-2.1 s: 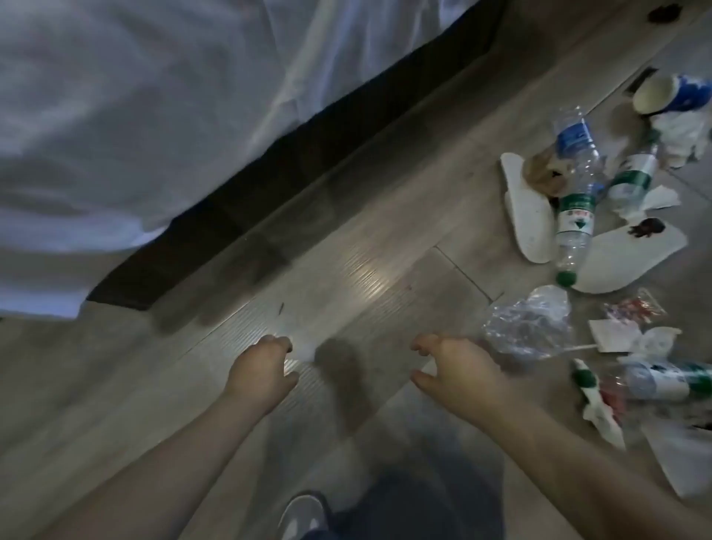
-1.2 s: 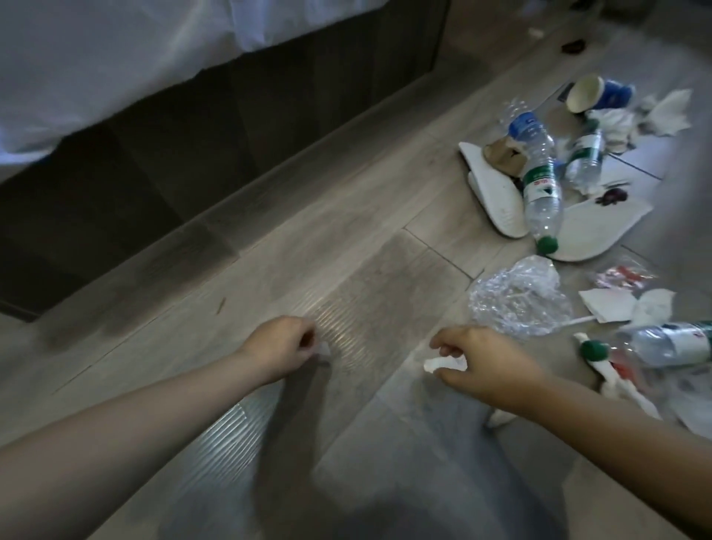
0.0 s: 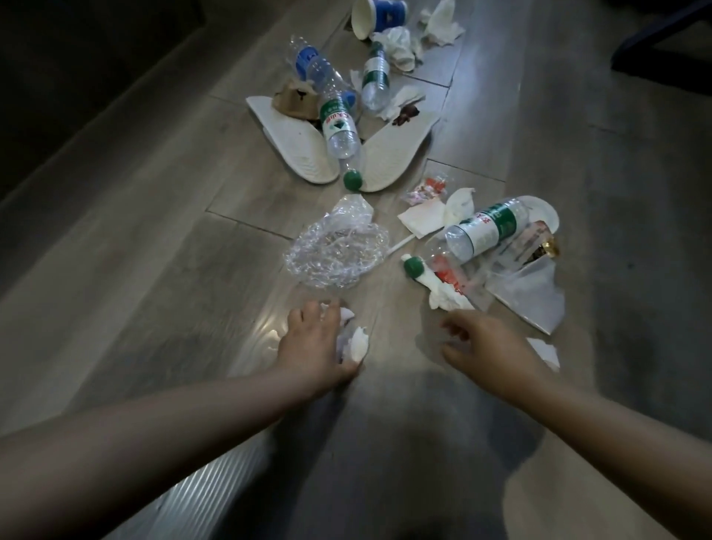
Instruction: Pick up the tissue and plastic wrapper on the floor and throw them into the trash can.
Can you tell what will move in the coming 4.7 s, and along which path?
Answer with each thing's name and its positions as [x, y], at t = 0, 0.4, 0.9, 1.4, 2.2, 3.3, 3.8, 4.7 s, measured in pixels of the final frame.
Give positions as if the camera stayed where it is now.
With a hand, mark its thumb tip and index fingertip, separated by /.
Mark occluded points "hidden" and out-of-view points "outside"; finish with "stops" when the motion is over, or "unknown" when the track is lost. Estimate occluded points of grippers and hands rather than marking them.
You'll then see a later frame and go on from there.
crumpled tissues and clear plastic wrap: [352, 336] [376, 337] [370, 320] [350, 246] [343, 266] [336, 283] [332, 293] [328, 298]
white plastic wrapper with tissue scrap: [528, 292] [528, 292] [528, 292] [520, 286] [486, 292] [476, 321] [451, 334] [440, 313]
left hand: [359, 358]/[340, 301] [389, 361]/[376, 309] [376, 340]/[371, 305] [358, 280]/[349, 248] [354, 303]/[342, 256] [352, 317]/[336, 281] [347, 327]/[331, 290] [344, 330]/[331, 290]
right hand: [442, 346]/[437, 326] [528, 348]/[550, 332] [502, 367]/[536, 307] [486, 346]/[522, 269] [456, 342]/[476, 263] [429, 339]/[455, 306] [427, 374]/[452, 280] [435, 329]/[458, 296]

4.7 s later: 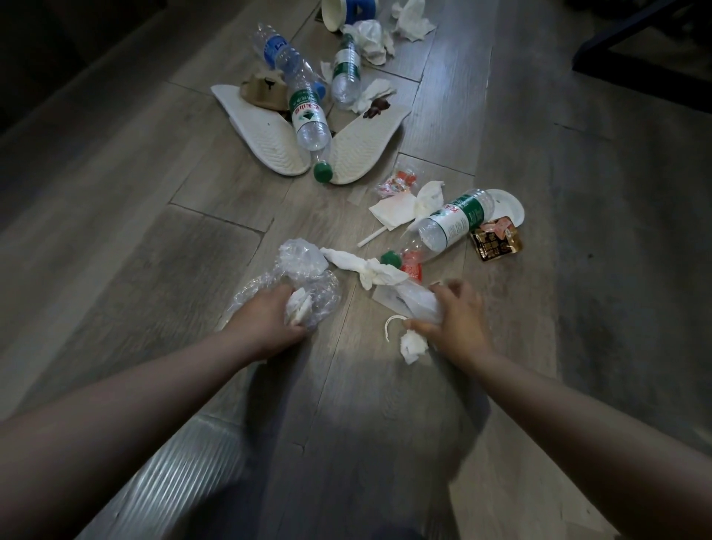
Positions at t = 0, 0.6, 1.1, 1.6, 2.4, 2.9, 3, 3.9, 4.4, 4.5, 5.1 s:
crumpled tissues and clear plastic wrap: [298, 292] [302, 304] [275, 258] hidden hidden hidden hidden hidden hidden hidden hidden
white plastic wrapper with tissue scrap: [412, 305] [429, 315] [469, 191] hidden hidden hidden hidden hidden hidden hidden hidden
left hand: [314, 324]/[301, 283] [301, 328]/[294, 313] [269, 193]/[266, 216] unknown
right hand: [406, 320]/[429, 288] [416, 332]/[423, 314] [441, 233]/[457, 206] unknown

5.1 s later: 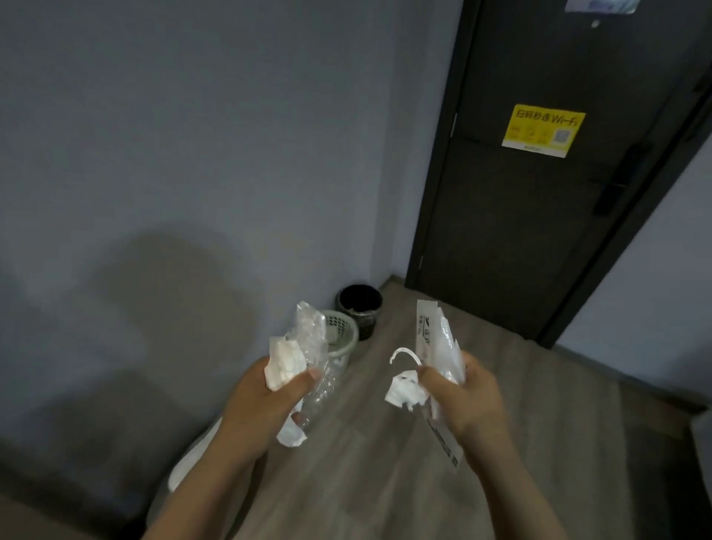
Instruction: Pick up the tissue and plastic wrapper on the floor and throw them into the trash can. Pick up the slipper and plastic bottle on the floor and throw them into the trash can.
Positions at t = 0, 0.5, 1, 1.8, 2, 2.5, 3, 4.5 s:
crumpled tissues and clear plastic wrap: [298, 361] [306, 284] [315, 276] [312, 318] [319, 325] [324, 333] [324, 333] hidden
white plastic wrapper with tissue scrap: [437, 354] [383, 259] [374, 237] [361, 282] [358, 293] [338, 308] [329, 306] hidden
left hand: [317, 369]/[300, 393] [314, 263]/[306, 269] [326, 252]/[318, 255] [335, 302]/[322, 306] [334, 307]/[323, 310] [321, 319]/[316, 320] [313, 312]/[309, 313] [249, 114]/[227, 92]
right hand: [421, 372]/[425, 360] [375, 269]/[379, 265] [368, 245]/[372, 242] [357, 288]/[361, 289] [354, 299]/[357, 299] [336, 310]/[343, 311] [332, 310]/[335, 309] [265, 95]/[249, 80]

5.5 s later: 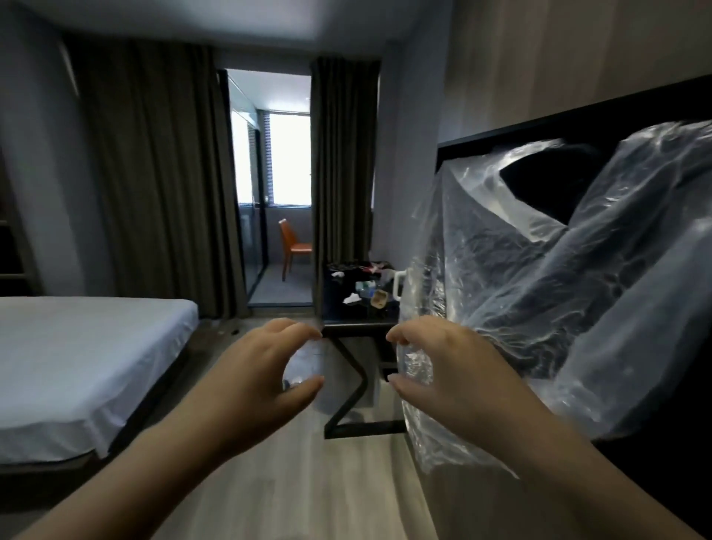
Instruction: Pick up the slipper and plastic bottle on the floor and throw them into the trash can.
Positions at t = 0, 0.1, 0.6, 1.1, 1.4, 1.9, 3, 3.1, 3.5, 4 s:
left hand: [332, 378]/[331, 330] [327, 356]/[324, 315] [287, 321]/[282, 299] [235, 288]/[233, 273] [234, 281]/[232, 270] [235, 269]/[234, 264] [242, 278]/[242, 278] [246, 282]/[246, 282] [253, 308]/[253, 309] [255, 351]/[256, 352]
right hand: [385, 372]/[382, 339] [381, 347]/[377, 321] [331, 311]/[327, 292] [271, 285]/[270, 275] [265, 281]/[264, 272] [260, 272]/[259, 267] [265, 282]/[268, 282] [270, 286]/[273, 286] [277, 309]/[280, 309] [270, 353]/[274, 353]

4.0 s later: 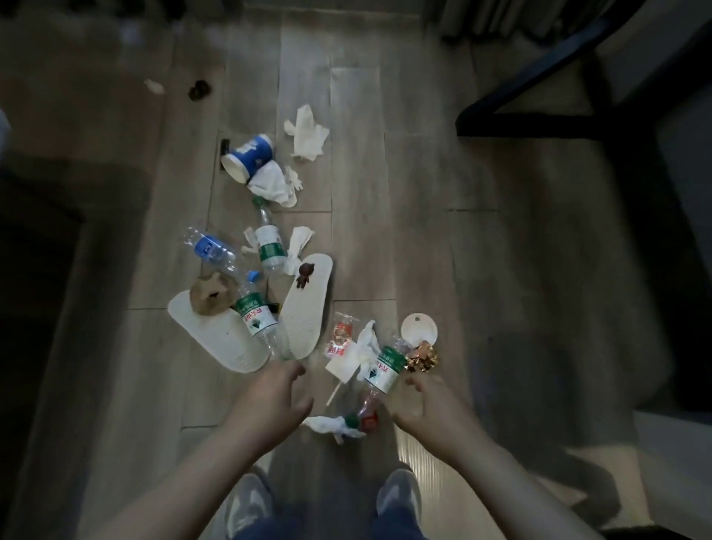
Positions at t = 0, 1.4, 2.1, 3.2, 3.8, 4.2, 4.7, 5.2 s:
white slipper: [305, 305] [307, 304] [307, 301] [316, 305] [303, 302] [331, 260] hidden hidden
green-label plastic bottle: [380, 377] [377, 374] [381, 363] [395, 340] [400, 336] [561, 320] hidden hidden
left hand: [312, 389]/[309, 366] [319, 348]/[301, 321] [326, 339]/[293, 301] [329, 328]/[306, 303] [322, 339]/[291, 298] [419, 354]/[294, 218] unknown
right hand: [389, 408]/[398, 380] [367, 392]/[391, 349] [361, 376]/[390, 335] [377, 340]/[397, 319] [375, 329]/[397, 305] [530, 299]/[566, 259] unknown

